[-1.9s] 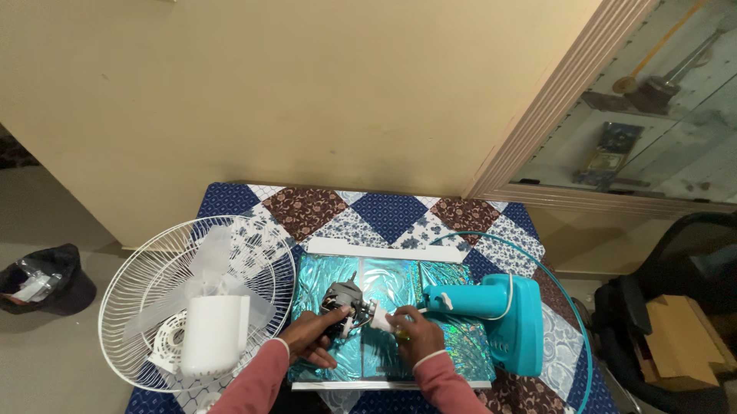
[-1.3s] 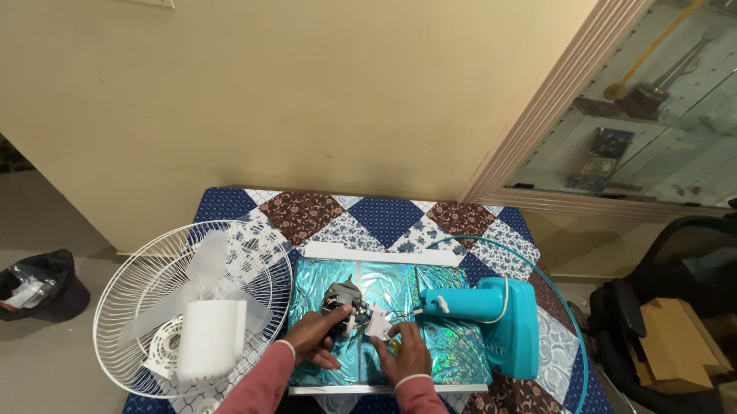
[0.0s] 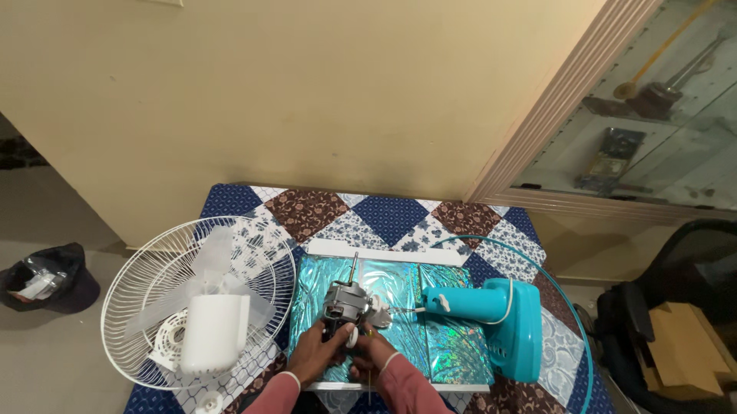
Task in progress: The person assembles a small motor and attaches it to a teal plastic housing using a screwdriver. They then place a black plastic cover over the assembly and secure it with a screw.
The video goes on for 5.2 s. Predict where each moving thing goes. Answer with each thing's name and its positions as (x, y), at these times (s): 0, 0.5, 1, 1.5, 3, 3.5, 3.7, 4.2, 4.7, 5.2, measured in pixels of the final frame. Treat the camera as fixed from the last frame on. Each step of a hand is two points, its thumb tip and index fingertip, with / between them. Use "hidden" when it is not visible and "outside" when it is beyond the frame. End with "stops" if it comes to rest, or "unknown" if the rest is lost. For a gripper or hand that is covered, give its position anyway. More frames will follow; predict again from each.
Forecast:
metal fan motor with white bracket: (346, 305) (342, 310) (342, 309) (342, 310) (332, 291) (337, 276) (336, 277) (334, 274) (342, 277) (342, 277)
teal plastic fan stand housing: (497, 316) (497, 316) (497, 316) (497, 316) (499, 321) (488, 337) (468, 336) (447, 334) (448, 336) (435, 328)
yellow-handled screwdriver: (371, 336) (385, 331) (377, 333) (456, 338) (550, 333) (536, 348) (507, 352) (464, 367) (443, 353) (498, 368)
left hand: (349, 327)/(338, 331) (346, 329)/(338, 339) (347, 326)/(340, 344) (349, 328)/(326, 345) (341, 311)/(310, 304) (344, 295)/(316, 285) (343, 297)/(311, 283) (331, 305)/(303, 284) (411, 410)/(399, 353) (410, 360)/(399, 331)
right hand: (353, 336)/(354, 321) (360, 331)/(364, 335) (355, 334)/(365, 332) (444, 324)/(449, 322) (517, 328)/(519, 323) (498, 338)/(502, 331) (469, 339)/(476, 334) (429, 355)/(462, 342) (410, 342)/(446, 329) (480, 358)/(483, 351)

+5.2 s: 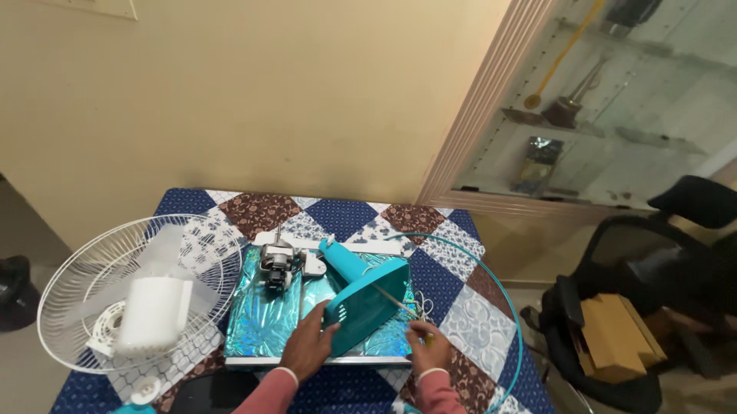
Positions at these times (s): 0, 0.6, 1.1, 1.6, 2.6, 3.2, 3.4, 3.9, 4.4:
yellow-handled screwdriver: (425, 337) (441, 332) (452, 328) (451, 356) (426, 375) (449, 363) (444, 366) (379, 358) (375, 354)
black switch block with white buttons: hidden (426, 324) (425, 321) (421, 341) (403, 344) (430, 328) (425, 330) (363, 345) (350, 345)
left hand: (337, 323)/(330, 299) (319, 315)/(312, 296) (326, 316)/(314, 299) (330, 315)/(317, 291) (318, 309)/(306, 305) (304, 318)/(299, 303) (307, 312)/(303, 305) (316, 308)/(312, 304) (311, 312)/(313, 304)
right hand: (409, 328)/(412, 323) (427, 327)/(427, 326) (427, 316)/(427, 323) (424, 347)/(429, 335) (392, 355)/(402, 336) (426, 333)/(438, 324) (414, 338)/(427, 327) (355, 351)/(364, 343) (346, 348)/(348, 345)

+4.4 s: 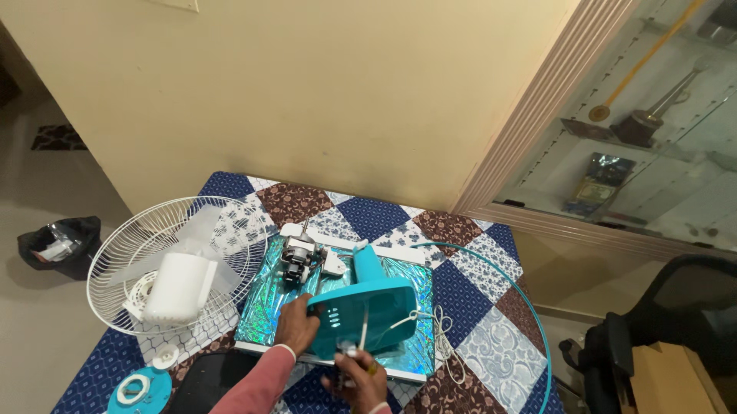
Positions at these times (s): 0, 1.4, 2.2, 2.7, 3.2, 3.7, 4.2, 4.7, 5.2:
teal plastic fan stand housing: (363, 307) (372, 305) (373, 309) (370, 306) (375, 308) (381, 293) (386, 291) (389, 290) (383, 286)
yellow-handled screwdriver: (371, 368) (437, 331) (428, 337) (371, 370) (376, 356) (393, 333) (375, 296) (377, 277) (382, 269)
black switch block with white buttons: (347, 354) (333, 332) (339, 335) (346, 336) (359, 332) (363, 314) (363, 297) (366, 287) (356, 285)
left hand: (313, 313)/(317, 305) (329, 310)/(327, 311) (327, 311)/(328, 309) (325, 307)/(326, 308) (330, 310)/(322, 310) (334, 288)/(330, 311) (346, 274)/(342, 292) (355, 285)/(356, 274) (345, 285)/(350, 270)
right hand: (341, 357)/(346, 354) (414, 321)/(419, 313) (410, 321)/(415, 325) (349, 360)/(361, 343) (352, 343)/(364, 331) (368, 326)/(380, 303) (369, 302)/(373, 289) (359, 285)/(374, 269) (360, 277)/(372, 257)

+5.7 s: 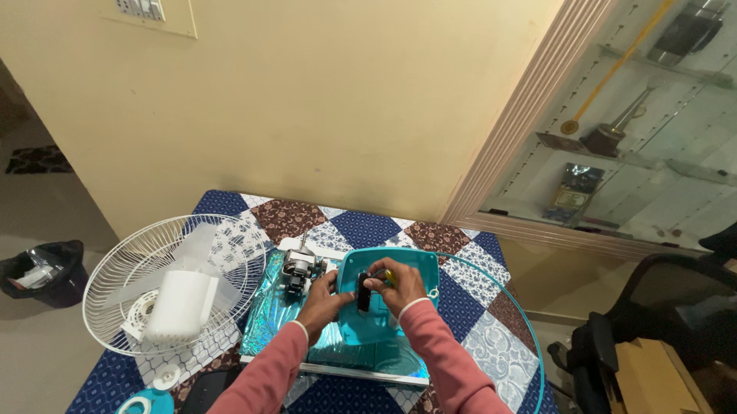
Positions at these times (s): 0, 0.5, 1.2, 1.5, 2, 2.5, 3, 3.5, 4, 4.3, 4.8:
teal plastic fan stand housing: (388, 292) (389, 295) (392, 292) (391, 291) (388, 291) (382, 294) (374, 301) stops
yellow-handled screwdriver: (388, 277) (407, 281) (404, 279) (398, 280) (388, 281) (388, 312) (365, 315) (359, 316) (374, 334) (408, 334) (409, 356)
black switch block with white buttons: (364, 292) (372, 293) (372, 293) (370, 293) (364, 294) (358, 298) (352, 310) (343, 315) stops
left hand: (352, 295)/(353, 277) (349, 298)/(356, 280) (359, 288)/(358, 277) (360, 289)/(358, 274) (363, 299)/(356, 280) (355, 304)/(347, 285) (348, 321)/(343, 296) (340, 330)/(334, 306) (337, 335)/(330, 313) (332, 342)/(318, 311) (310, 368)/(298, 346)
right hand: (366, 283)/(373, 272) (381, 279)/(381, 272) (379, 281)/(380, 272) (378, 282)/(379, 275) (370, 281)/(376, 277) (364, 316)/(377, 298) (350, 327)/(363, 309) (350, 330)/(358, 311) (361, 335)/(369, 314) (397, 342)/(403, 330) (413, 336)/(416, 337)

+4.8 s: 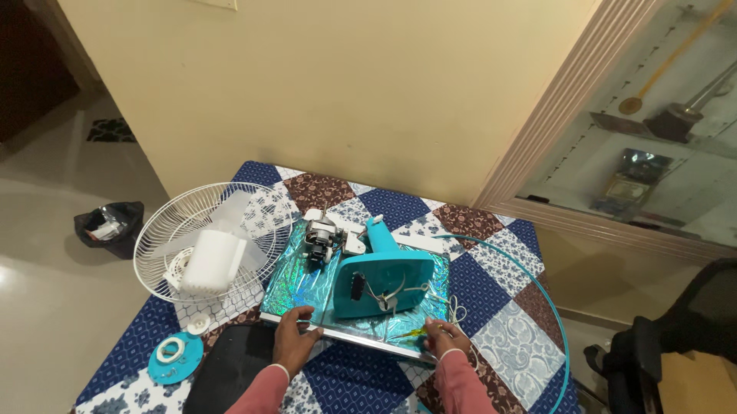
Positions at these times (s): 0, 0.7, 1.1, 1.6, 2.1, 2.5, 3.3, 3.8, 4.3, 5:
yellow-handled screwdriver: (418, 332) (396, 329) stops
left hand: (321, 331)/(313, 310) (322, 348)/(321, 335) (335, 349)/(333, 336) (347, 344)/(347, 336) (312, 348)/(316, 341) (278, 354)/(283, 347) (213, 320)/(217, 312) (162, 349)/(168, 342) (162, 359)/(175, 354) (163, 356)/(174, 352)
right hand: (427, 316)/(430, 317) (446, 324)/(437, 305) (475, 339)/(474, 331) (573, 378)/(570, 376) outside (327, 403)/(331, 402) (285, 360)/(288, 353) (245, 373)/(248, 368) (237, 379)/(241, 372) (232, 385)/(237, 380)

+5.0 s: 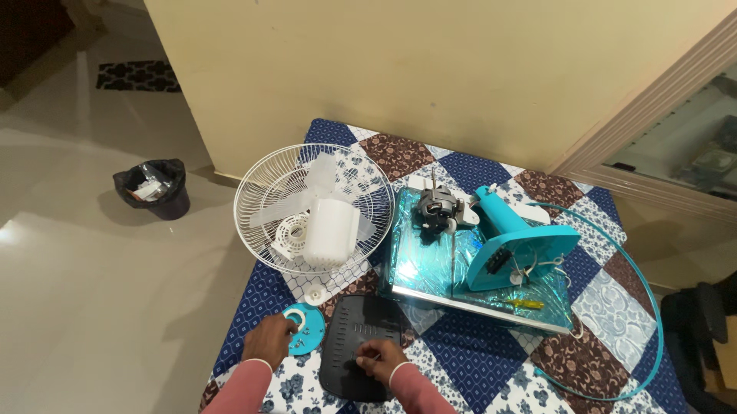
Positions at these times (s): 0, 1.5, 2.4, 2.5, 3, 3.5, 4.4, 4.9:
right hand: (359, 361)/(358, 355) (371, 360)/(369, 355) (366, 362)/(366, 357) (368, 362)/(367, 357) (377, 369)/(375, 364) (381, 370)/(380, 365) stops

